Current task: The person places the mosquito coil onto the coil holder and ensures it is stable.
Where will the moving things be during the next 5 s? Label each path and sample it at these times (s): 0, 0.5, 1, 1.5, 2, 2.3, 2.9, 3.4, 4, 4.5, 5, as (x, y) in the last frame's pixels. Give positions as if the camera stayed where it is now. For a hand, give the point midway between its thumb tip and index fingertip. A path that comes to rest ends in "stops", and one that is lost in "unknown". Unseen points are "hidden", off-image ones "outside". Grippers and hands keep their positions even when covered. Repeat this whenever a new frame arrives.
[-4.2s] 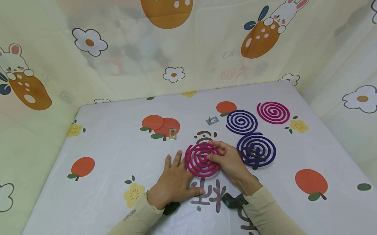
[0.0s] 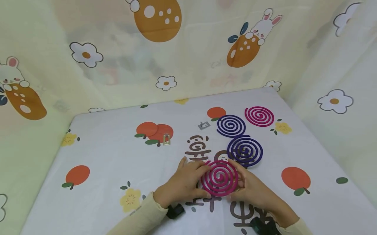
pink mosquito coil: (220, 178) (248, 190) (268, 194) (281, 190) (286, 177) (285, 172) (286, 170) (286, 164) (285, 154) (284, 151) (284, 149)
left hand: (217, 180) (241, 190) (260, 195) (272, 193) (273, 178) (274, 175) (278, 179) (279, 179) (283, 176) (284, 177) (287, 183)
right hand: (231, 175) (258, 186) (278, 191) (290, 188) (295, 178) (296, 174) (296, 172) (296, 166) (295, 156) (296, 153) (301, 149)

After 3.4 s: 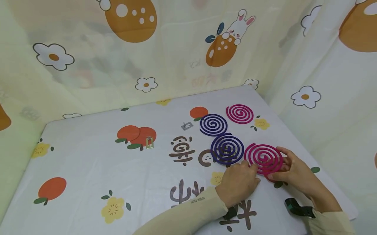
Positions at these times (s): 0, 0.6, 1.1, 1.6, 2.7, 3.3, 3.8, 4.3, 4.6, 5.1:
pink mosquito coil: (264, 159) (262, 149) (262, 146) stops
left hand: (260, 173) (263, 170) (264, 171) (267, 177) (204, 134) (164, 131) (159, 137) (159, 139) (159, 141) (159, 143)
right hand: (275, 159) (273, 150) (274, 147) (278, 143) (243, 113) (227, 113) (225, 121) (223, 123) (222, 124) (222, 120)

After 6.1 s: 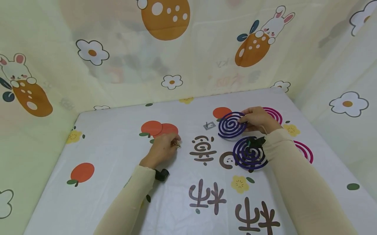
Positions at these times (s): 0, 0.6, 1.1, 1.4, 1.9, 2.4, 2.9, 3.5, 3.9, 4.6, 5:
small gold metal coil holder: (177, 143) (178, 143) (180, 144) (182, 144) (181, 142) (180, 142) (181, 144) (181, 141) (178, 142) (181, 149) (184, 152)
left hand: (184, 142) (183, 146) (184, 146) (185, 146) (185, 146) (186, 145) (185, 146) (185, 144) (182, 142) (185, 147) (187, 150)

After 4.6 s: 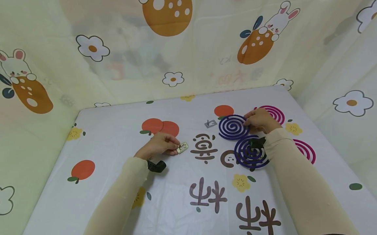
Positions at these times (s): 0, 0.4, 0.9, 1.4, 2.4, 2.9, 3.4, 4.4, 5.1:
dark blue mosquito coil: (234, 127) (234, 127) (234, 126) (223, 132) (202, 149) (196, 152) (194, 153) stops
small gold metal coil holder: (182, 148) (185, 150) (186, 152) (186, 151) (185, 158) hidden hidden hidden hidden
left hand: (186, 145) (188, 148) (187, 151) (189, 155) (189, 158) (190, 163) (192, 165) (193, 167) unknown
right hand: (248, 121) (246, 121) (245, 119) (234, 122) (213, 137) (207, 138) (205, 139) (200, 142) (200, 143)

